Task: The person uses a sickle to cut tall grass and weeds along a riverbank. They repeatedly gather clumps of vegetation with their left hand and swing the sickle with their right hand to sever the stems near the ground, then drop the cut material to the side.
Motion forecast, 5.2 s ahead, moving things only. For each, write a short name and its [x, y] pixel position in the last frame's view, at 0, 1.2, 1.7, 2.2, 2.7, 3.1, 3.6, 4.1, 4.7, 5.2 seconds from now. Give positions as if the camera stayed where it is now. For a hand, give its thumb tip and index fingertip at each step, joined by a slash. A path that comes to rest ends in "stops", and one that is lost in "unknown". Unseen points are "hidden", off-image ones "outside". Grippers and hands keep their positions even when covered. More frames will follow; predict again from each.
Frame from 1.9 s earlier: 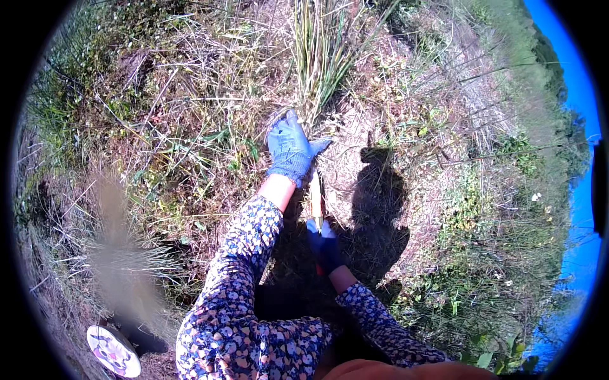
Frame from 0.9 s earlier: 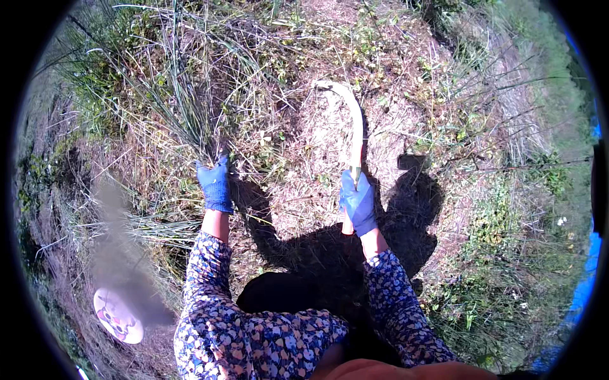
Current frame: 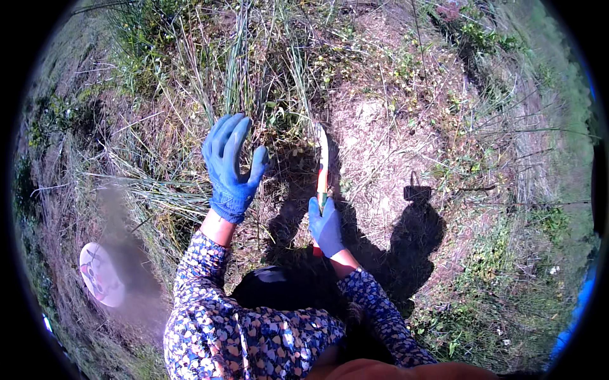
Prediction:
sickle with red handle: [323, 180] [324, 164] [309, 156] [335, 215] [331, 236] [343, 234] [297, 223] [221, 213] [301, 265] [444, 269]
clump of leafy weeds and dry grass: [281, 128] [263, 131] [255, 150] [246, 188] [229, 171] [214, 179] [236, 149] [196, 188] [191, 209] hidden
left hand: [262, 146]/[248, 117] [284, 159]/[276, 136] [276, 160]/[275, 156] [255, 201]/[255, 197] [244, 181]/[243, 181] [225, 191]/[226, 173] [252, 164]/[252, 159] [201, 200]/[201, 189] [216, 227]/[215, 225] [168, 203]/[162, 196]
right hand: [313, 200]/[316, 203] [326, 184]/[329, 190] [323, 182]/[325, 188] [342, 238]/[341, 243] [335, 232]/[343, 233] [357, 221]/[356, 222] [324, 228]/[333, 230] [280, 193]/[288, 193] [319, 272]/[323, 272] [404, 268]/[406, 269]

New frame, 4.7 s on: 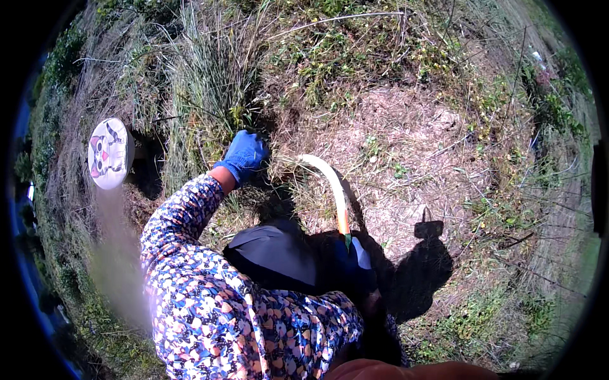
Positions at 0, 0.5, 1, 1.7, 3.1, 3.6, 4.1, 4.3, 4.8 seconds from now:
sickle with red handle: [344, 221] [437, 273] [427, 324] [445, 280] [406, 298] [426, 309] [426, 317] stops
bundle of thin yellowish grass: hidden [480, 175] [480, 175] [480, 175] [457, 156] [434, 86] [438, 152] [445, 163] [453, 156]
dry brown stick: hidden hidden [514, 213] [514, 213] [514, 213] [514, 213] [514, 213] [509, 208] [452, 325]
left hand: [260, 154]/[259, 153] [223, 112]/[220, 103] [415, 219]/[414, 203] [467, 272]/[484, 249] [441, 235]/[444, 220] [456, 186]/[451, 171] [429, 223]/[444, 207] [434, 233]/[446, 215] [436, 222]/[445, 206]
right hand: [338, 246]/[340, 249] [414, 285]/[414, 287] [411, 317]/[404, 316] [430, 266]/[423, 264] [389, 297]/[384, 294] [408, 303]/[401, 302] [499, 252]/[491, 243] [508, 228]/[509, 222] [454, 295]/[451, 295]

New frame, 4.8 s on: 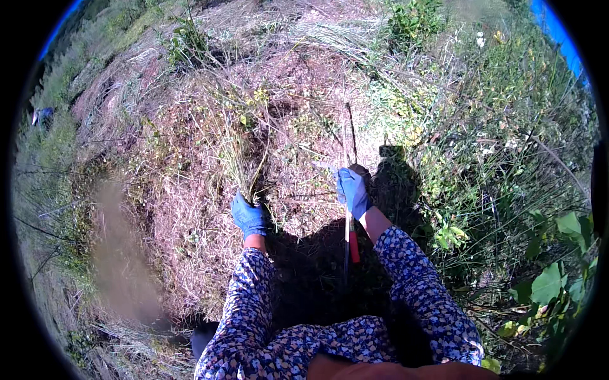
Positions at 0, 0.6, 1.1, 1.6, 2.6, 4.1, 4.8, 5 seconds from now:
sickle with red handle: [351, 220] [351, 220] [351, 220] [343, 211] [312, 163] [294, 121] [290, 186] [267, 200]
bundle of thin yellowish grass: [238, 157] [254, 174] [234, 175] [226, 151] [222, 156] [239, 155] [241, 139] [226, 125]
dry brown stick: [346, 190] [328, 176] [266, 191] [245, 150] [235, 149] [244, 140] hidden hidden
left hand: [257, 200]/[240, 192] [304, 219]/[303, 214] [280, 211]/[277, 215] [267, 191]/[261, 190] [271, 182]/[256, 179] [271, 181]/[259, 179] [279, 163]/[244, 165] [257, 159]/[227, 162]
right hand: [338, 174]/[336, 180] [307, 177]/[303, 181] [286, 245]/[289, 235] [343, 234]/[354, 232] [333, 174]/[334, 185] [296, 134]/[296, 148] [301, 207]/[306, 209] [287, 224]/[295, 222]

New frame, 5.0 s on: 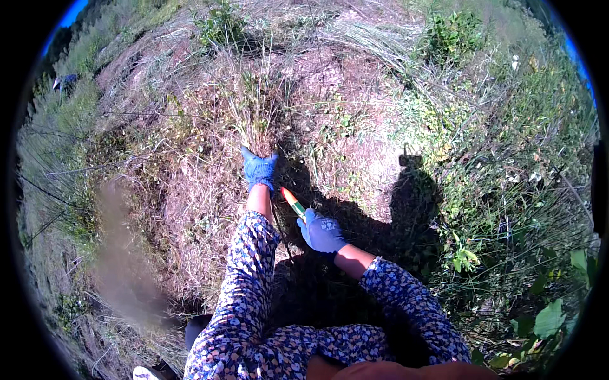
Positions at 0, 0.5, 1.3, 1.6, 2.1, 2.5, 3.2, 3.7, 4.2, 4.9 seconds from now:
sickle with red handle: [288, 197] [372, 154] [301, 144] [326, 127] [289, 134] [310, 168] [295, 179] [271, 217] [248, 203] [268, 207]
bundle of thin yellowish grass: [253, 114] [220, 139] [216, 128] [224, 135] [226, 136] [233, 127] [231, 126] [248, 125] [79, 221] [128, 305]
left hand: [283, 153]/[251, 151] [226, 167]/[212, 165] [236, 167]/[220, 159] [239, 173]/[221, 160] [241, 171]/[224, 159] [246, 173]/[225, 157] [255, 171]/[224, 151] [261, 167]/[243, 160] [114, 253]/[106, 250] [178, 302]/[153, 302]
right hand: [304, 223]/[313, 222] [361, 171]/[355, 175] [309, 168]/[312, 165] [321, 138]/[316, 148] [290, 146]/[290, 158] [313, 190]/[314, 198] [299, 198]/[296, 209] [284, 247]/[287, 250] [265, 237]/[268, 244] [280, 236]/[282, 241]

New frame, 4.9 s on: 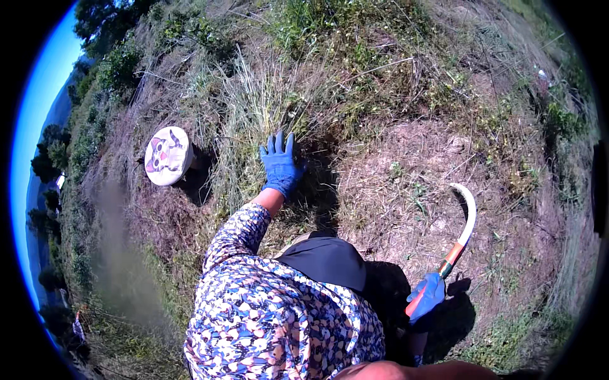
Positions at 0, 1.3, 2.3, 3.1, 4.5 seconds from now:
sickle with red handle: [455, 253] [475, 259] [473, 297] [468, 332] [374, 324]
left hand: [305, 163]/[291, 134] [406, 226]/[424, 200] [439, 221]/[452, 209] [437, 235]/[450, 225] [426, 227]/[437, 210]
right hand: [435, 276]/[429, 277] [446, 280]/[446, 284] [445, 317]/[444, 321] [437, 348]/[428, 348] [358, 338]/[347, 336]

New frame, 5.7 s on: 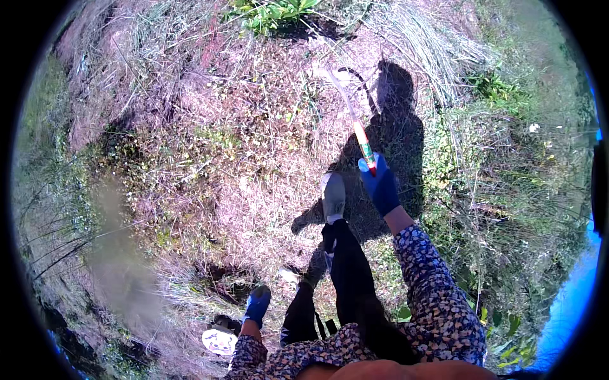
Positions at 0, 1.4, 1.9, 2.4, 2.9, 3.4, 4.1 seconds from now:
sickle with red handle: [360, 133] [364, 187] [322, 134] [305, 127] [365, 160] [348, 203] [340, 180]
few long thin grass stalks: hidden [183, 191] [209, 171] [219, 123] [210, 200] [189, 199] [181, 212]
left hand: [268, 289]/[268, 287] [253, 196]/[248, 197] [290, 140]/[289, 135] [278, 99]/[276, 94] [288, 204]/[286, 194] [279, 192]/[278, 192] [243, 159]/[240, 157]
right hand: [368, 162]/[373, 163] [365, 201]/[364, 204] [325, 148]/[326, 154] [323, 143]/[318, 148] [361, 181]/[361, 187] [356, 213]/[361, 215] [349, 192]/[355, 190]

